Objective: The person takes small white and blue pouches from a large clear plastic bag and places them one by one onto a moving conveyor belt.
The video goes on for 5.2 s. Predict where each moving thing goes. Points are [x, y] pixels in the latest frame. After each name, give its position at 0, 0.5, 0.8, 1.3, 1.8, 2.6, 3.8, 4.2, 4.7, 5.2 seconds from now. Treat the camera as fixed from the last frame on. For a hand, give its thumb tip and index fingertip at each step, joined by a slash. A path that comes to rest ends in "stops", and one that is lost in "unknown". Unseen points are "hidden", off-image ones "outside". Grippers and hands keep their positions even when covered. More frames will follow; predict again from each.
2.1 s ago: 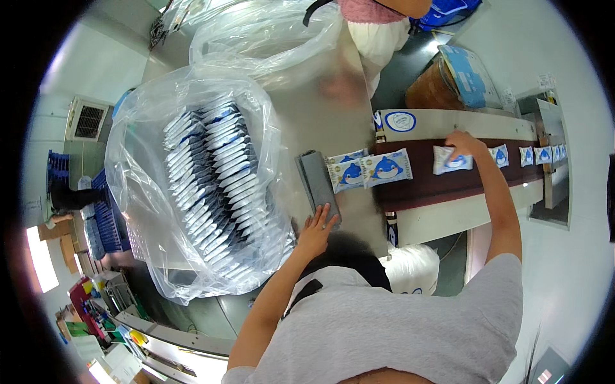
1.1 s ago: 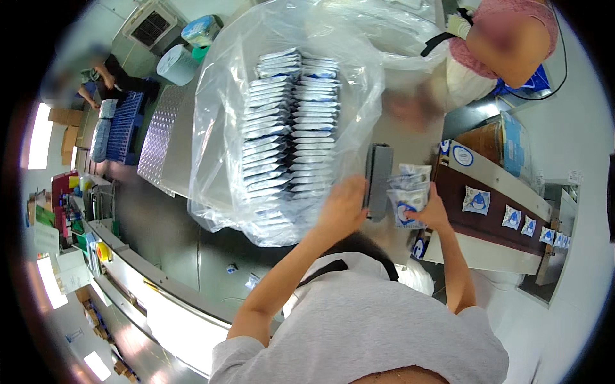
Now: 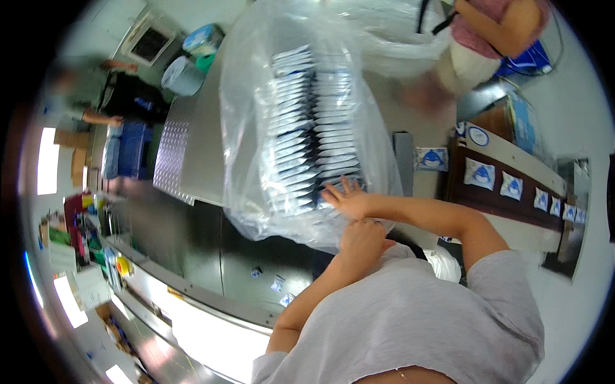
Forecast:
large clear plastic bag of pouches: [306, 134] [314, 126] [314, 126] [314, 126] [314, 126] [314, 126] [314, 126] [311, 128] [295, 132] [308, 150]
bunch of white and blue pouches: hidden [439, 163] [439, 163] [439, 163] [449, 169] [439, 197] [335, 144] [331, 168] hidden hidden
left hand: [390, 245]/[373, 236] [442, 217]/[447, 206] [396, 207]/[402, 180] [390, 208]/[398, 182] [388, 210]/[398, 182] [421, 193]/[402, 178] [256, 240]/[242, 230] [281, 224]/[291, 214] [263, 219]/[272, 215] [438, 224]/[449, 208]
right hand: [341, 210]/[325, 194] [405, 192]/[407, 181] [413, 235]/[414, 233] [511, 178]/[509, 170] [448, 174]/[444, 158] [432, 201]/[445, 178] [348, 167]/[347, 119] [336, 190]/[323, 145] [306, 197]/[305, 158] [489, 161]/[489, 150]

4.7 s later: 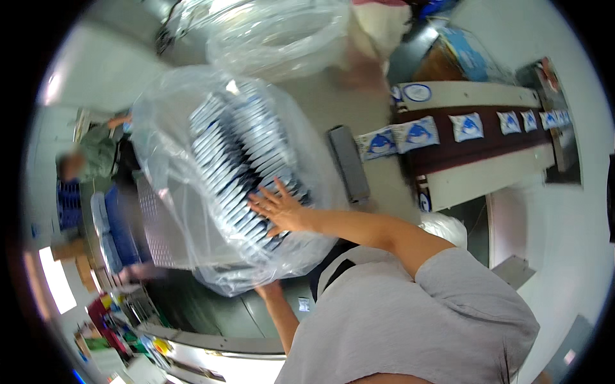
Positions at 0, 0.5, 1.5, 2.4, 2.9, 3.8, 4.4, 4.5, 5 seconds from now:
large clear plastic bag of pouches: [238, 178] [251, 190] stops
bunch of white and blue pouches: [379, 144] [379, 144] [377, 166] [265, 169] [259, 170] hidden hidden hidden hidden
bunch of white and blue pouches: hidden hidden hidden hidden [376, 143] [376, 143] [420, 134] [394, 143] [374, 164]
left hand: [248, 267]/[256, 258] [387, 221]/[391, 201] [348, 217]/[335, 211] [224, 298]/[211, 300] [280, 266]/[257, 244] [359, 215]/[354, 189] [383, 187]/[380, 188] [382, 179]/[379, 183] [364, 160]/[371, 155]
right hand: [270, 236]/[251, 203] [437, 112]/[431, 101] [385, 179]/[381, 148] [283, 177]/[257, 153] [261, 173]/[268, 134] [464, 121]/[461, 117] [432, 124]/[426, 112] [397, 133]/[385, 120] [381, 173]/[375, 150]

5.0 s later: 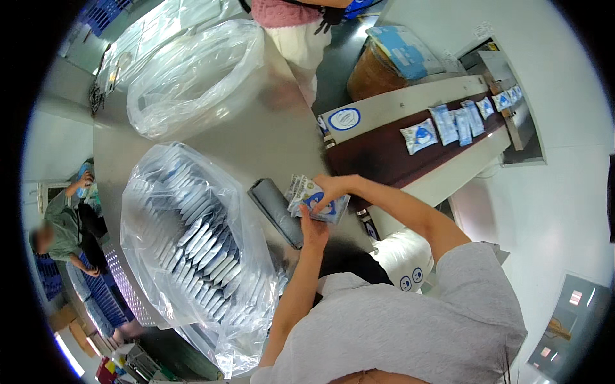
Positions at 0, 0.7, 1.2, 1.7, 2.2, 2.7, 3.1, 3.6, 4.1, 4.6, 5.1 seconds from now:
large clear plastic bag of pouches: [200, 250] [200, 250] [200, 250] [200, 250] [200, 250] [200, 250] [200, 250] [200, 250] [200, 250] [194, 231] [193, 241]
bunch of white and blue pouches: [316, 200] [179, 216] [193, 206] [185, 215] stops
bunch of white and blue pouches: [455, 124] [455, 124] [455, 124] [455, 124] [340, 169] [270, 143] [330, 121] [243, 216] [176, 236] [171, 182] [175, 178]
left hand: [301, 205]/[310, 195] [258, 285]/[249, 278] [266, 284]/[250, 270] [324, 262]/[318, 253] [313, 211]/[292, 199] [298, 199]/[296, 195] [285, 188]/[281, 172] [266, 209]/[239, 186] [153, 195]/[133, 170] [111, 144]/[111, 142] [276, 225]/[277, 222]
right hand: [322, 214]/[314, 186] [180, 232]/[160, 205] [188, 231]/[171, 195] [295, 188]/[291, 174] [339, 179]/[352, 160] [285, 160]/[286, 134] [343, 114]/[335, 112] [263, 191]/[267, 160] [205, 236]/[193, 209] [190, 179]/[160, 163] [248, 154]/[244, 150]

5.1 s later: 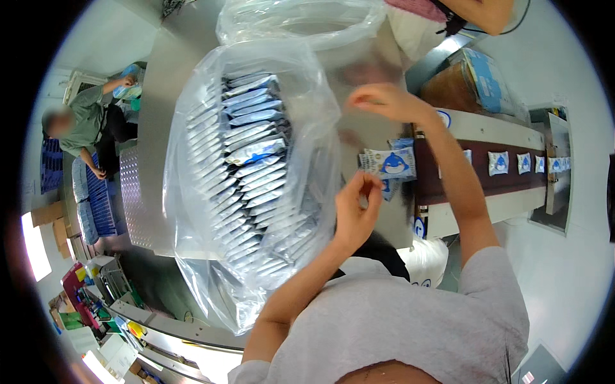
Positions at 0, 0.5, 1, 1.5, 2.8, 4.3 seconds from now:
bunch of white and blue pouches: [387, 165] [388, 166] [385, 185] [275, 150] [242, 75] [242, 75]
bunch of white and blue pouches: hidden hidden hidden [392, 165] [392, 165] [386, 221]
left hand: [375, 189]/[379, 187] [378, 185]/[369, 187] [360, 193]/[350, 179] [231, 55]/[253, 14] [370, 246]/[372, 231] [356, 194]/[343, 186]
right hand: [360, 110]/[353, 104] [400, 167]/[397, 145] [398, 188]/[383, 178] [296, 149]/[281, 138] [471, 156]/[471, 146] [380, 240]/[388, 220]

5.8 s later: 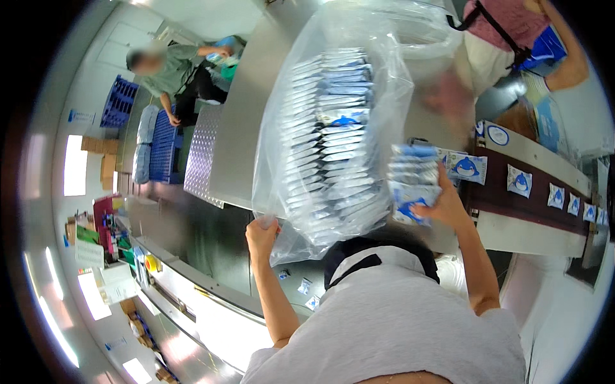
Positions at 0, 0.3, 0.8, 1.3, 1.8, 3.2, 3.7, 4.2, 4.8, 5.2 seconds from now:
large clear plastic bag of pouches: [332, 139] [313, 139] [316, 153] [316, 147] [308, 142] stops
bunch of white and blue pouches: [414, 182] [306, 173] [298, 173] [314, 220] [320, 217] [320, 217] hidden hidden hidden hidden
bunch of white and blue pouches: [461, 167] [461, 167] [461, 167] [461, 167] [451, 175] [304, 192] stops
left hand: [277, 225]/[266, 214] [238, 207]/[242, 210] [259, 227]/[254, 221] [227, 228]/[224, 218] [219, 228]/[212, 223] [437, 253]/[451, 238] [418, 203]/[415, 173] [415, 205]/[410, 175] [444, 172]/[450, 176] [454, 198]/[444, 172]
right hand: [415, 208]/[424, 163] [323, 183]/[297, 153] [279, 162]/[283, 168] [317, 227]/[302, 209] [454, 185]/[446, 170] [441, 191]/[443, 188] [516, 198]/[516, 193] [539, 201]/[539, 188] [452, 185]/[448, 163] [460, 191]/[458, 166]

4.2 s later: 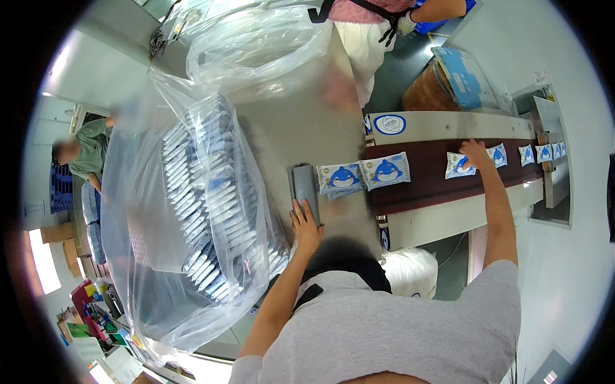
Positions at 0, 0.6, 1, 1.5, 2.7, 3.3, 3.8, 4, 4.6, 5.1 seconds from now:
bunch of white and blue pouches: [351, 178] [345, 183] [344, 183] [182, 224] hidden hidden hidden hidden hidden hidden
bunch of white and blue pouches: hidden hidden hidden hidden [353, 177] [353, 177] [353, 177] [370, 166] [344, 216] [242, 188]
left hand: [321, 228]/[303, 202] [338, 186]/[349, 185] [328, 232]/[314, 205] [268, 304]/[271, 295] [269, 282]/[272, 278] [297, 263]/[299, 260] [297, 268]/[298, 265] [295, 270]/[296, 266] [269, 290]/[267, 284] [204, 280]/[204, 272]
right hand: [467, 168]/[463, 154] [353, 194]/[346, 170] [347, 210]/[341, 182] [200, 228]/[171, 208] [343, 235]/[347, 230] [442, 153]/[438, 143] [448, 162]/[449, 150] [385, 161]/[385, 145] [357, 231]/[353, 201] [260, 217]/[254, 159]

